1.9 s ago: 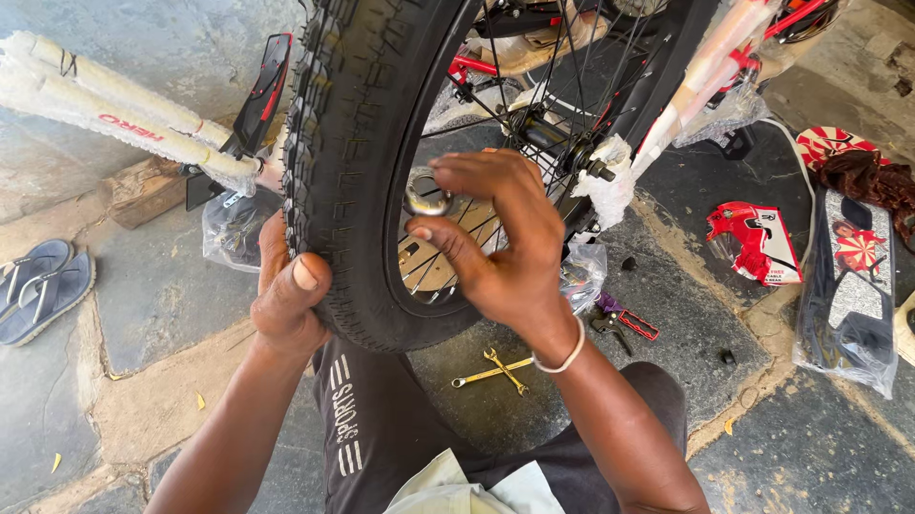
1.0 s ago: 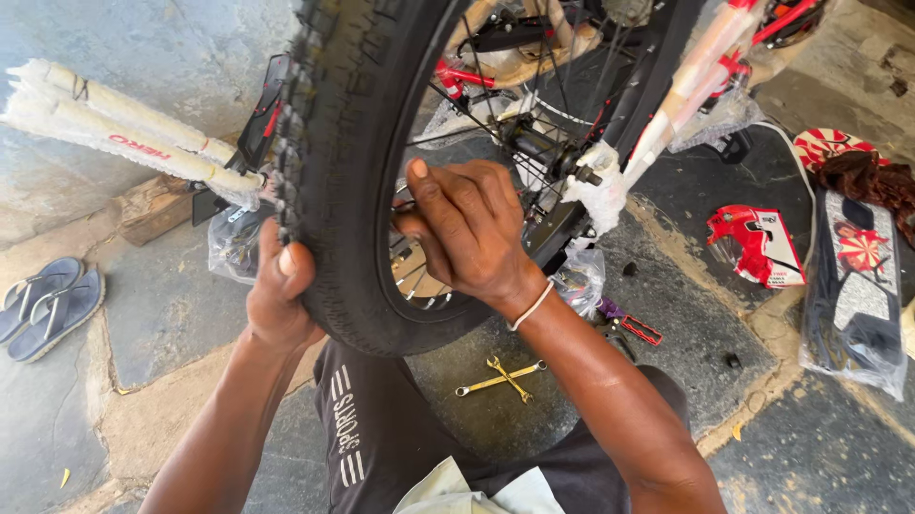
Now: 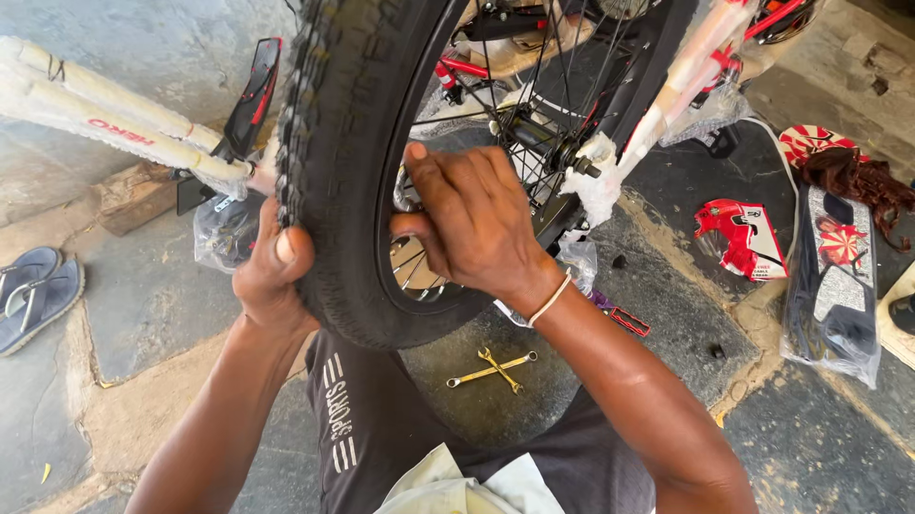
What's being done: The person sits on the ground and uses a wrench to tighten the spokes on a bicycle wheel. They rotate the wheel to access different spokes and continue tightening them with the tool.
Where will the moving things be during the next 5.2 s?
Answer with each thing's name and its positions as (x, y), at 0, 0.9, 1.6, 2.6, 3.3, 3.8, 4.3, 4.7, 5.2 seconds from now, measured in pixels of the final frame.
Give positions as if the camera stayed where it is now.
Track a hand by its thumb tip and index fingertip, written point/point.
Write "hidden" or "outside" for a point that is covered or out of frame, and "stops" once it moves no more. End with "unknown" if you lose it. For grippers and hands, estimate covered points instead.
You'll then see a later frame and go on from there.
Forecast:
black spoked bicycle wheel with fat tire: (472, 136) (484, 128) (502, 151) (534, 156) (537, 152) (534, 152) (540, 149) (537, 152) (546, 152)
small round silver spoke wrench: (406, 190) hidden hidden (482, 351) (490, 334) (449, 362) (455, 344) (482, 338) (501, 339)
left hand: (286, 243)/(320, 174) (300, 244)/(357, 178) (446, 307)/(418, 263) (568, 175)/(535, 161) (557, 164)/(523, 147) (554, 159)/(522, 138) (550, 162)/(517, 136) (550, 160)/(516, 129) (546, 165)/(514, 129)
right hand: (389, 224)/(413, 149) (417, 174)/(426, 169) (662, 360)/(646, 358) (446, 364)/(487, 352) (474, 328)/(499, 327) (397, 366)/(453, 359) (437, 334)/(460, 331) (470, 330)/(488, 323) (471, 345)/(489, 331)

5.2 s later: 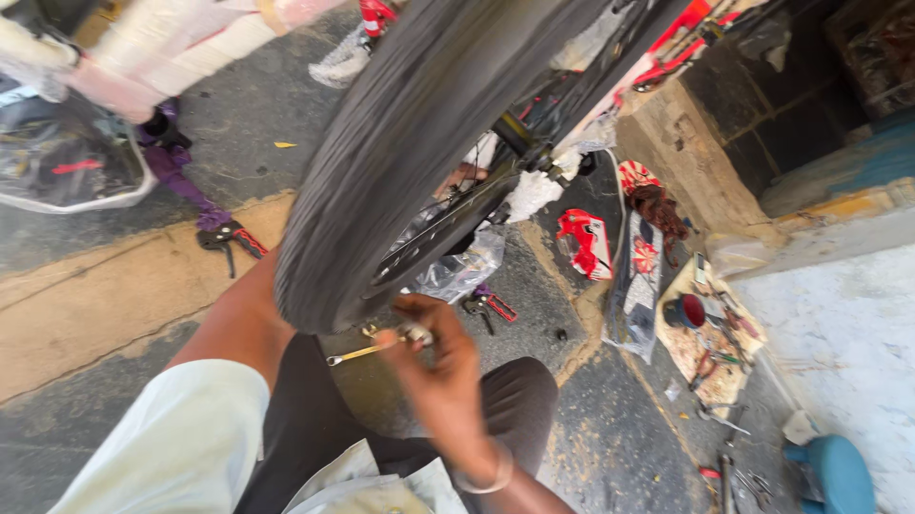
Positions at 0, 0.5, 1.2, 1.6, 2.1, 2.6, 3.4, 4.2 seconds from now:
black spoked bicycle wheel with fat tire: (457, 143) (444, 119) (440, 105) (490, 144) (482, 143) (498, 136) (450, 129) (440, 118)
small round silver spoke wrench: (415, 334) (411, 255) (351, 202) (401, 186) (385, 186) (445, 224) (357, 220) (431, 226)
left hand: (458, 156)/(429, 108) (320, 230)/(283, 135) (241, 229)/(224, 181) (333, 214)/(326, 112) (306, 199)/(309, 110) (212, 344)/(198, 82) (195, 277)/(241, 189) (202, 305)/(217, 220)
right hand: (384, 340)/(400, 325) (409, 271)/(431, 236) (351, 233)/(370, 200) (394, 208)/(398, 126) (381, 180)/(402, 158) (418, 240)/(461, 211) (377, 242)/(381, 208) (403, 248)/(437, 235)

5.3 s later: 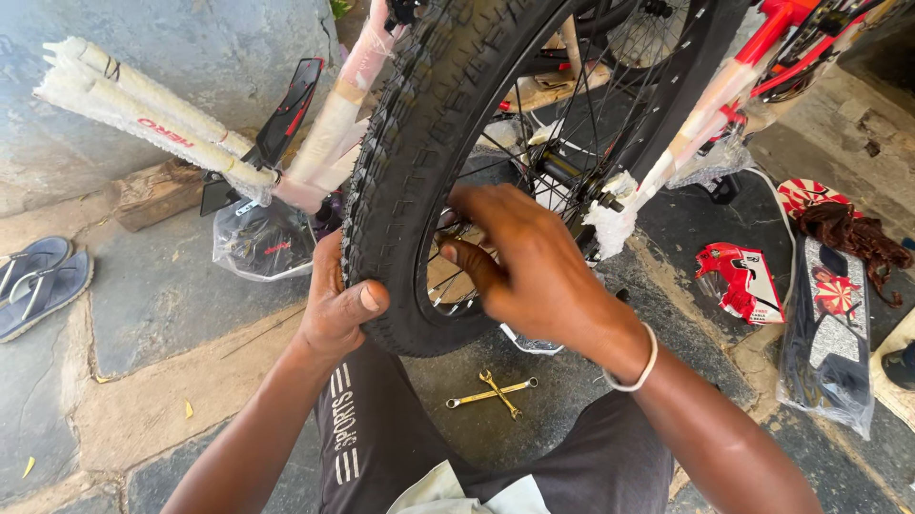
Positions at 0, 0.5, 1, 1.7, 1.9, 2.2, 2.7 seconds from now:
black spoked bicycle wheel with fat tire: (518, 157) (518, 155) (527, 168) (517, 163) (517, 169) (515, 165) (530, 171)
small round silver spoke wrench: (455, 228) (456, 201) (466, 216) (448, 207) (454, 210) (460, 204) (474, 205)
left hand: (372, 294)/(368, 218) (365, 272)/(377, 199) (370, 266)/(383, 197) (375, 258)/(392, 188) (374, 259)/(382, 189) (382, 251)/(403, 189) (385, 245)/(407, 190)
right hand: (460, 248)/(454, 196) (459, 231)/(469, 198) (459, 239)/(458, 216) (468, 212)/(461, 192) (449, 243)/(457, 210) (453, 227)/(451, 161) (498, 206)/(488, 165)

